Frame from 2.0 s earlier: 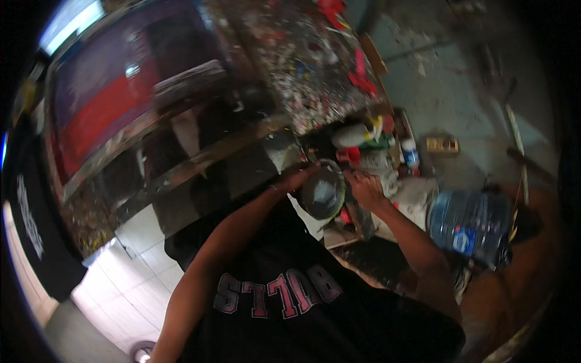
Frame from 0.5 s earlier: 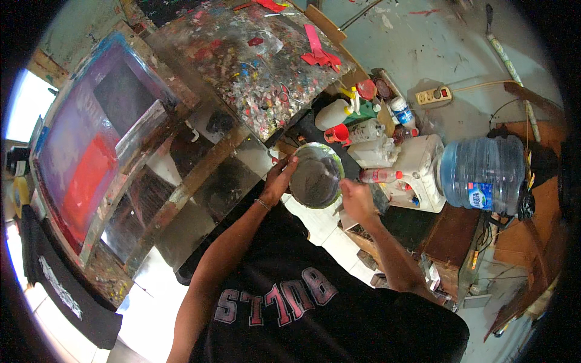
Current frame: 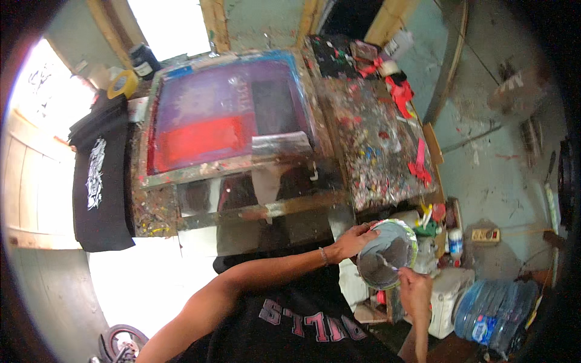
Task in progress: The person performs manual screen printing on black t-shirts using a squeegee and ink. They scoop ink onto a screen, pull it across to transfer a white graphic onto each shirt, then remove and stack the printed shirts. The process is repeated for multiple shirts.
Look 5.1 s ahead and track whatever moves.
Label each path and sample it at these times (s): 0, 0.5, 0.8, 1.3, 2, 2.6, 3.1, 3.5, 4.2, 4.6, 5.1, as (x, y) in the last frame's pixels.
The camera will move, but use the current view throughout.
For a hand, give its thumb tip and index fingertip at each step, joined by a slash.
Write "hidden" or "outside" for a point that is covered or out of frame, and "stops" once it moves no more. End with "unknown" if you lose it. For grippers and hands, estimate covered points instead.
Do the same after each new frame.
green-rimmed bowl of gray ink: (387, 254) (243, 77) (223, 79) (224, 79) (217, 53) (218, 57) (204, 64) (205, 66) (196, 66) (198, 68) (197, 72)
metal spoon: (389, 265) (263, 69) (242, 77) (245, 81) (246, 43) (248, 53) (273, 73) (287, 71) (254, 81) (287, 74) (285, 86)
left hand: (375, 229)/(374, 222) (203, 67)/(211, 65) (193, 75)/(192, 72) (197, 72)/(195, 73) (187, 47)/(188, 51) (189, 51)/(193, 56) (175, 61)/(179, 66) (176, 63)/(180, 67) (163, 65)/(171, 67) (164, 68)/(173, 69) (163, 72)/(173, 72)
right hand: (397, 275)/(398, 270) (290, 72)/(286, 64) (256, 83)/(258, 84) (259, 77)/(256, 82) (267, 36)/(263, 42) (268, 45)/(265, 50) (289, 70)/(286, 70) (304, 73)/(302, 71) (267, 86)/(267, 84) (300, 76)/(300, 78) (293, 90)/(293, 92)

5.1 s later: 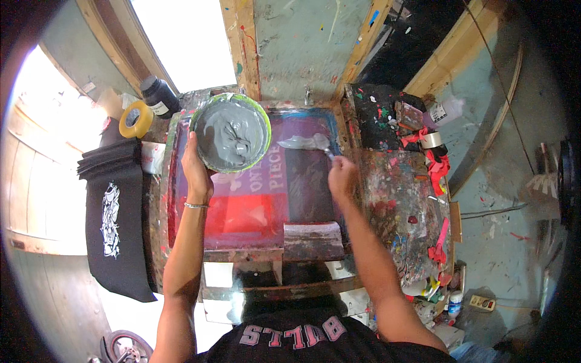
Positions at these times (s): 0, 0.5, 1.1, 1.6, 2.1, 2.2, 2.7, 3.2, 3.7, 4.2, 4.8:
green-rimmed bowl of gray ink: (231, 132) (223, 139) (232, 146) (234, 148) (234, 148) (235, 149) (242, 149) (286, 141) (358, 97) (382, 109) (384, 109)
metal spoon: (327, 151) (316, 152) (327, 147) (330, 147) (330, 147) (331, 148) (334, 145) (316, 129) (376, 99) (390, 114) (395, 109)
ink-stained squeegee: (313, 240) (313, 240) (313, 240) (313, 240) (313, 240) (313, 240) (313, 240) (313, 240) (313, 240) (313, 240) (306, 203)
left hand: (190, 132)/(201, 125) (183, 139)/(193, 130) (191, 144)/(200, 137) (192, 146)/(201, 138) (194, 145)/(205, 140) (195, 145)/(206, 141) (202, 143)/(210, 138) (252, 130)/(255, 128) (330, 86)/(338, 90) (360, 103)/(350, 99) (262, 260)/(252, 245)
right hand: (335, 159)/(334, 158) (329, 157)/(327, 157) (340, 170)/(337, 153) (344, 171)/(341, 156) (346, 172)/(343, 155) (345, 171)/(342, 155) (349, 160)/(347, 150) (341, 129)/(339, 135) (429, 177)/(422, 177) (379, 257)/(385, 243) (314, 202)/(312, 192)

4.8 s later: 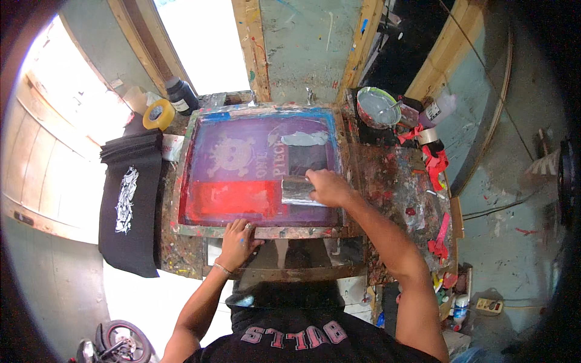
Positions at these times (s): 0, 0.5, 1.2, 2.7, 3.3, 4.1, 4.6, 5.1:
ink-stained squeegee: (305, 191) (311, 118) (303, 118) (304, 196) (307, 199) (306, 146) (305, 130) (305, 174)
right hand: (313, 190)/(311, 182) (320, 117)/(315, 109) (313, 117)/(307, 110) (321, 195)/(313, 188) (325, 200)/(318, 192) (316, 149)/(311, 141) (314, 130)/(310, 125) (315, 175)/(312, 171)

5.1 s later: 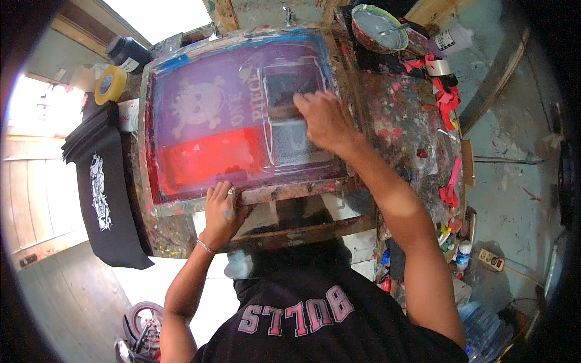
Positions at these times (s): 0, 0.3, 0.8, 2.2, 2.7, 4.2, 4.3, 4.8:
ink-stained squeegee: (294, 112) (303, 160) (306, 170) (305, 145) (302, 135) (310, 162) (308, 145) hidden
wooden printing screen with purple and red mesh: (242, 116) (240, 117) (240, 117) (230, 114) (235, 114) (219, 116) (211, 113) (208, 16)
left hand: (249, 206)/(239, 193) (252, 203)/(239, 189) (253, 201)/(238, 190) (249, 204)/(228, 187) (253, 204)/(236, 191) (242, 200)/(219, 182) (230, 189)/(205, 169) (187, 95)/(167, 94)
right hand: (307, 112)/(302, 106) (316, 156)/(312, 152) (314, 174)/(313, 165) (317, 158)/(317, 141) (320, 133)/(310, 125) (313, 173)/(323, 150) (304, 163)/(326, 134) outside

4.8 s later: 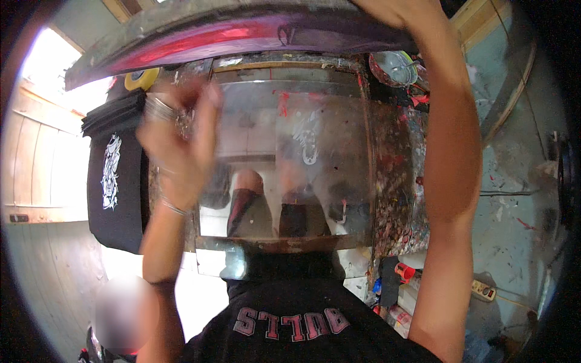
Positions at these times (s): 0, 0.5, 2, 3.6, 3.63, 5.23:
wooden printing screen with purple and red mesh: (250, 34) (248, 14) (219, 8) (225, 9) (221, 10) (233, 17)
black fabric piece with white graphic: (115, 174) (115, 174) (163, 169) (286, 157) (284, 157) (297, 159)
left hand: (221, 94)/(204, 90) (283, 151)/(278, 162) (213, 134)/(220, 127) (225, 186)/(212, 167) (228, 187)/(214, 166) (241, 222)/(228, 179)

